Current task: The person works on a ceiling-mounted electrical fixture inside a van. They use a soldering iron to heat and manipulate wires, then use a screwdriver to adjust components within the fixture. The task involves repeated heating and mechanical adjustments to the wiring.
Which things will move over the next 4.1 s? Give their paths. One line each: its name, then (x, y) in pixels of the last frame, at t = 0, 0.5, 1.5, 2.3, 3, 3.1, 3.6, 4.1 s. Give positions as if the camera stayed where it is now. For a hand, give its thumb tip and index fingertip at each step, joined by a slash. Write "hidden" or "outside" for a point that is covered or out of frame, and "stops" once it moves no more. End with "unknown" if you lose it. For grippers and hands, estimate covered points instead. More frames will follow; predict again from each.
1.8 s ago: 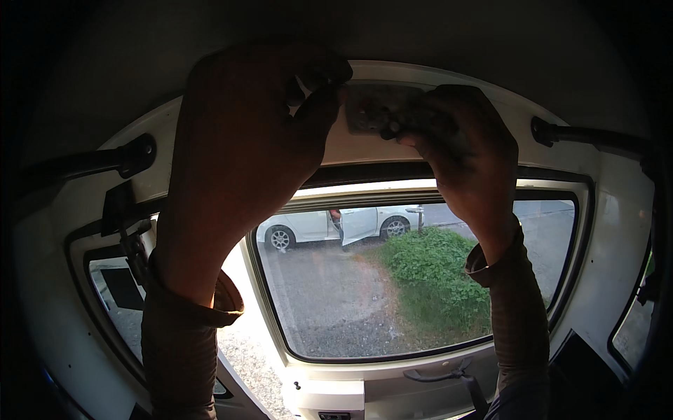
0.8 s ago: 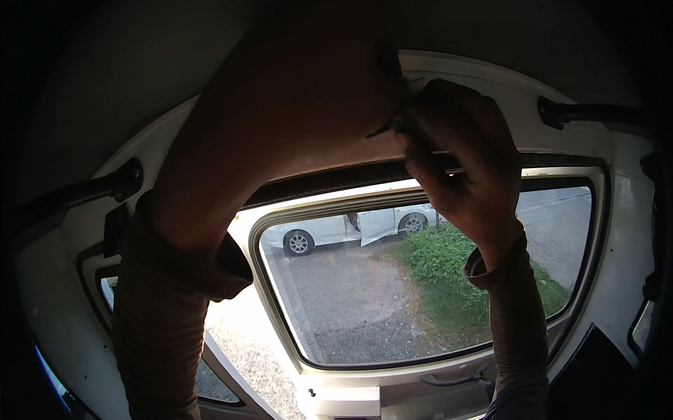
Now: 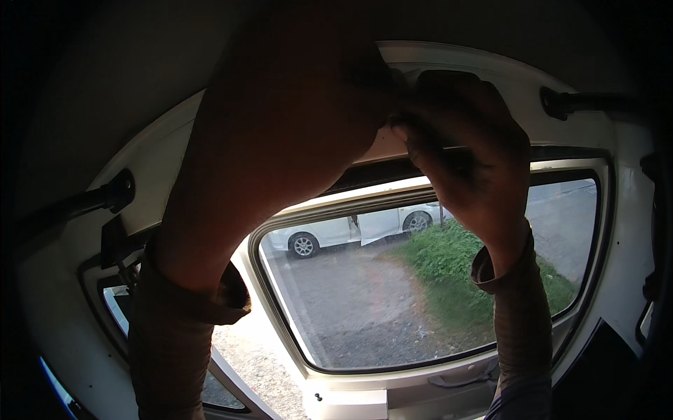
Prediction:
left hand: (393, 102)/(400, 106) (396, 93)/(407, 100) (395, 95)/(394, 95) (327, 151)/(324, 116) outside outside outside outside
right hand: (410, 131)/(402, 102) (409, 128)/(402, 103) (411, 126)/(399, 100) (426, 145)/(465, 89) (438, 322)/(462, 279) (390, 381)/(393, 356) outside outside

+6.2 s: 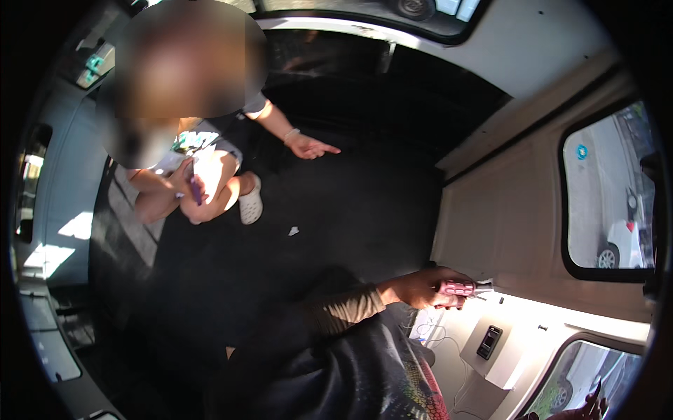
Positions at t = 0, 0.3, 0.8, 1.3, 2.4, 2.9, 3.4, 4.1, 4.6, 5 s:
red-handled clamp tool: (461, 288) (530, 309) hidden hidden hidden hidden hidden hidden hidden hidden
left hand: (464, 305)/(478, 296) (526, 336)/(539, 326) unknown

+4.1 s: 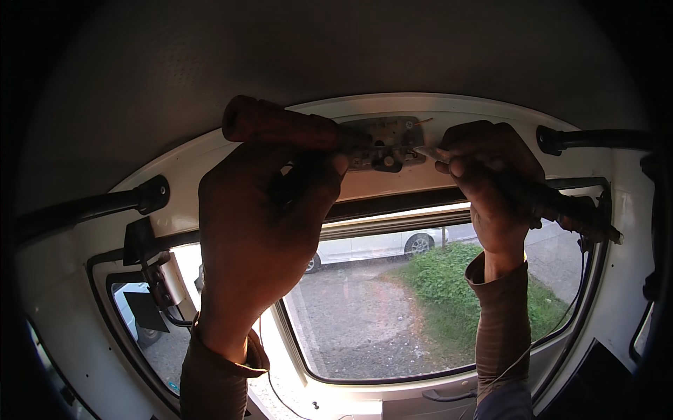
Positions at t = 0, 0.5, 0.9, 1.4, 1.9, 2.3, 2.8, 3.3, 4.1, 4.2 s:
red-handled clamp tool: (298, 128) (300, 127) (303, 125) (301, 122) (305, 123) (285, 143) (348, 416) hidden hidden hidden
black test-light probe with bulb: (531, 196) (531, 199) (523, 198) (518, 204) (517, 205) (579, 213) (439, 134) (467, 96) (464, 125) (472, 138)
left hand: (337, 165)/(329, 142) (335, 164)/(331, 149) (341, 162)/(336, 137) (341, 161)/(337, 139) (339, 163)/(338, 150) (320, 180)/(318, 163) outside/(365, 419) outside stops
right hand: (451, 163)/(456, 145) (451, 165)/(452, 149) (440, 164)/(442, 144) (433, 167)/(432, 142) (433, 169)/(431, 146) (516, 170)/(504, 158) (417, 152)/(416, 129) (421, 145)/(426, 126) (441, 147)/(440, 122) (442, 143)/(437, 118)

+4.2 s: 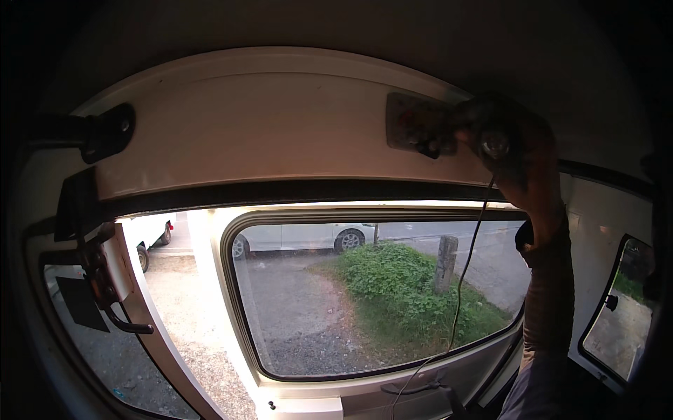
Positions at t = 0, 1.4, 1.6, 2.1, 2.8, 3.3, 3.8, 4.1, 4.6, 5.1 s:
black test-light probe with bulb: (492, 142) hidden hidden (484, 195) (592, 204) (560, 193) (544, 185) (542, 181) (538, 190) (535, 182)
left hand: outside outside outside outside outside (389, 329)/(371, 300) (460, 128)/(445, 110) (439, 120)/(429, 114) (435, 118)/(432, 116) (449, 127)/(442, 125)

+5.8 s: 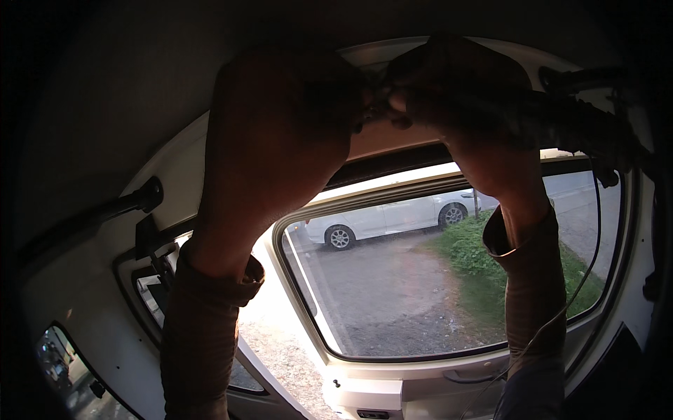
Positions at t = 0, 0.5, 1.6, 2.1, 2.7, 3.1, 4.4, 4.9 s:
black test-light probe with bulb: (531, 118) (525, 104) (528, 85) (539, 117) (512, 73) (524, 91) (520, 251) (527, 204)
left hand: (353, 89)/(357, 91) (352, 102)/(365, 104) (317, 86)/(329, 85) (363, 103)/(352, 98) (332, 104)/(339, 99) (330, 107)/(348, 109) (278, 125)/(320, 83) (302, 379)/(297, 350)
right hand: (409, 115)/(397, 102) (394, 113)/(384, 106) (401, 84)/(399, 91) (414, 104)/(418, 110) (393, 86)/(397, 91) (399, 104)/(398, 100) (405, 209)/(411, 173) (419, 154)/(424, 122)

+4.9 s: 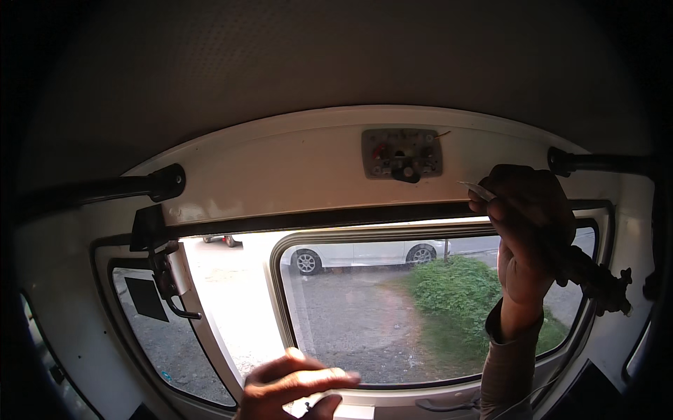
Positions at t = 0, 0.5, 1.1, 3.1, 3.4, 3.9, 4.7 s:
red-handled clamp tool: hidden hidden hidden (408, 222) (398, 217) (407, 209) (396, 214)
black test-light probe with bulb: (557, 252) (538, 347) (554, 362) (559, 216) (556, 213) (553, 206) (537, 214)
left hand: (332, 400)/(334, 371) outside outside (402, 154)/(401, 174) (390, 153)/(390, 171) (385, 139)/(394, 159) (368, 153)/(379, 171)
right hand: (495, 209)/(497, 185) (495, 321)/(504, 307) (515, 332)/(523, 324) (487, 166)/(485, 171) (477, 167)/(475, 161) (473, 166)/(469, 156) (451, 167)/(455, 156)

